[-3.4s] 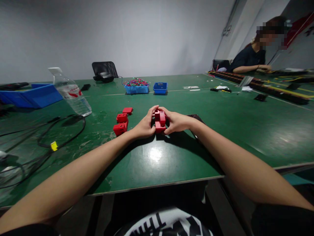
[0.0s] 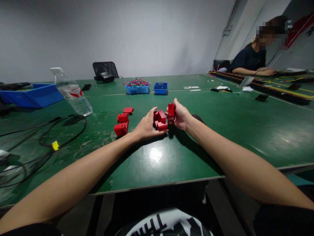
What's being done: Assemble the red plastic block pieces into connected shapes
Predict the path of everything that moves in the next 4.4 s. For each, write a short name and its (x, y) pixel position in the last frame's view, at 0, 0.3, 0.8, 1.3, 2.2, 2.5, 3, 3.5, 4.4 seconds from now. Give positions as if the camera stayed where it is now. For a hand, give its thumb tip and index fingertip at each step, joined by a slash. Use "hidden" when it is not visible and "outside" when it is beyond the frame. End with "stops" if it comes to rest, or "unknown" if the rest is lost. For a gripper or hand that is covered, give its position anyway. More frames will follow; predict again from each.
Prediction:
flat red plastic insert piece: hidden (170, 112) (170, 111) (166, 110) (160, 106) (161, 107) (166, 107) (167, 109) (160, 106)
left hand: (167, 132)/(158, 108) (167, 132)/(159, 108) (167, 132)/(159, 108) (168, 132)/(160, 108) (167, 132)/(160, 110) (167, 132)/(159, 109) (167, 132)/(160, 108) (167, 132)/(160, 109) (167, 131)/(160, 114)

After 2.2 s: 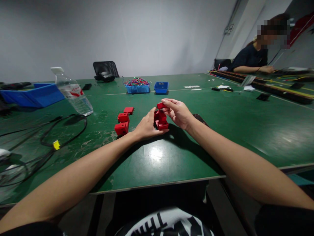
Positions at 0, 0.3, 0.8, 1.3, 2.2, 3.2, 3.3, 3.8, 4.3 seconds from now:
flat red plastic insert piece: (161, 106) (162, 106) (167, 106) (168, 108) (160, 105) (162, 106) (164, 106) (167, 107) (165, 110)
right hand: (161, 101)/(164, 100) (161, 98)/(164, 102) (166, 92)/(166, 104) (169, 89)/(168, 107) (158, 110)/(160, 103) (160, 110)/(158, 104) (162, 110)/(160, 104) (163, 108)/(167, 105) (157, 114)/(160, 103)

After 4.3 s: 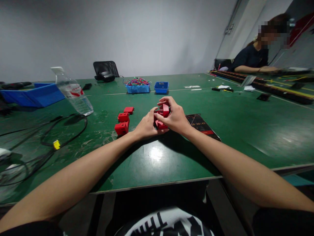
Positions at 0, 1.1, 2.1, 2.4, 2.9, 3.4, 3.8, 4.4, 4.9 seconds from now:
flat red plastic insert piece: (165, 110) (164, 112) (165, 110) (163, 112) (163, 112) (160, 113) (160, 114) stops
right hand: (157, 114)/(160, 103) (150, 117)/(159, 110) (151, 115)/(162, 105) (150, 116)/(160, 107) (151, 114)/(159, 107) (151, 117)/(155, 109) (148, 121)/(156, 111) (158, 125)/(158, 114) (160, 126)/(162, 115)

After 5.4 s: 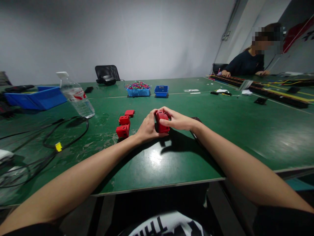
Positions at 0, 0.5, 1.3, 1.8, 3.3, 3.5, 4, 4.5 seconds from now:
red H-shaped plastic block with insert: (163, 126) (164, 125) (162, 123) (160, 120) (159, 122) (159, 122) (177, 106) (183, 109)
left hand: (168, 135)/(160, 110) (168, 135)/(160, 109) (166, 130)/(161, 108) (166, 121)/(164, 117) (161, 112)/(161, 115) (161, 113)/(161, 114) (168, 134)/(166, 126) (169, 134)/(167, 127)
right hand: (158, 123)/(158, 117) (156, 123)/(158, 116) (154, 121)/(157, 111) (153, 134)/(154, 113) (156, 136)/(155, 108) (157, 132)/(154, 110) (171, 114)/(177, 100) (178, 114)/(185, 103)

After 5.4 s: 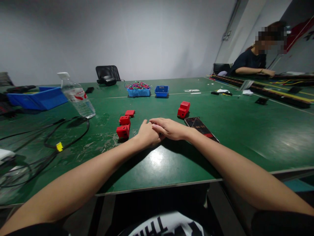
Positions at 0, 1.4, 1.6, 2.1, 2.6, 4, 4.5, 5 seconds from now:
red H-shaped plastic block: (124, 128) (147, 126) (148, 125) (159, 122) stops
left hand: (162, 134)/(161, 130) (153, 112)/(147, 121) (152, 110)/(149, 123) (163, 118)/(161, 123) (161, 117)/(163, 119) stops
right hand: (152, 127)/(148, 124) (153, 132)/(159, 131) (153, 130)/(159, 129) (163, 117)/(159, 113) (160, 117)/(157, 113) (159, 118)/(155, 113) stops

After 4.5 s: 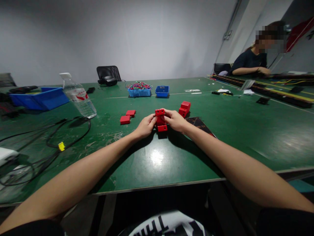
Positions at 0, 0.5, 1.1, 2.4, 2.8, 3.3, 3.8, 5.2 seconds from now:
red H-shaped plastic block: (161, 121) (161, 121) (161, 121) (165, 115) (163, 111) (159, 112) (155, 116) (165, 116)
left hand: (159, 117)/(162, 117) (159, 117)/(163, 118) (158, 117)/(162, 117) (168, 125)/(166, 122) (162, 117)/(161, 118) (150, 105)/(156, 113) (148, 107)/(152, 112) (167, 129)/(162, 120)
right hand: (161, 117)/(155, 114) (161, 118)/(155, 114) (161, 120)/(154, 112) (162, 107)/(165, 105) (165, 103)/(169, 104) (162, 109)/(166, 106) (162, 123)/(158, 109) (168, 113)/(167, 109)

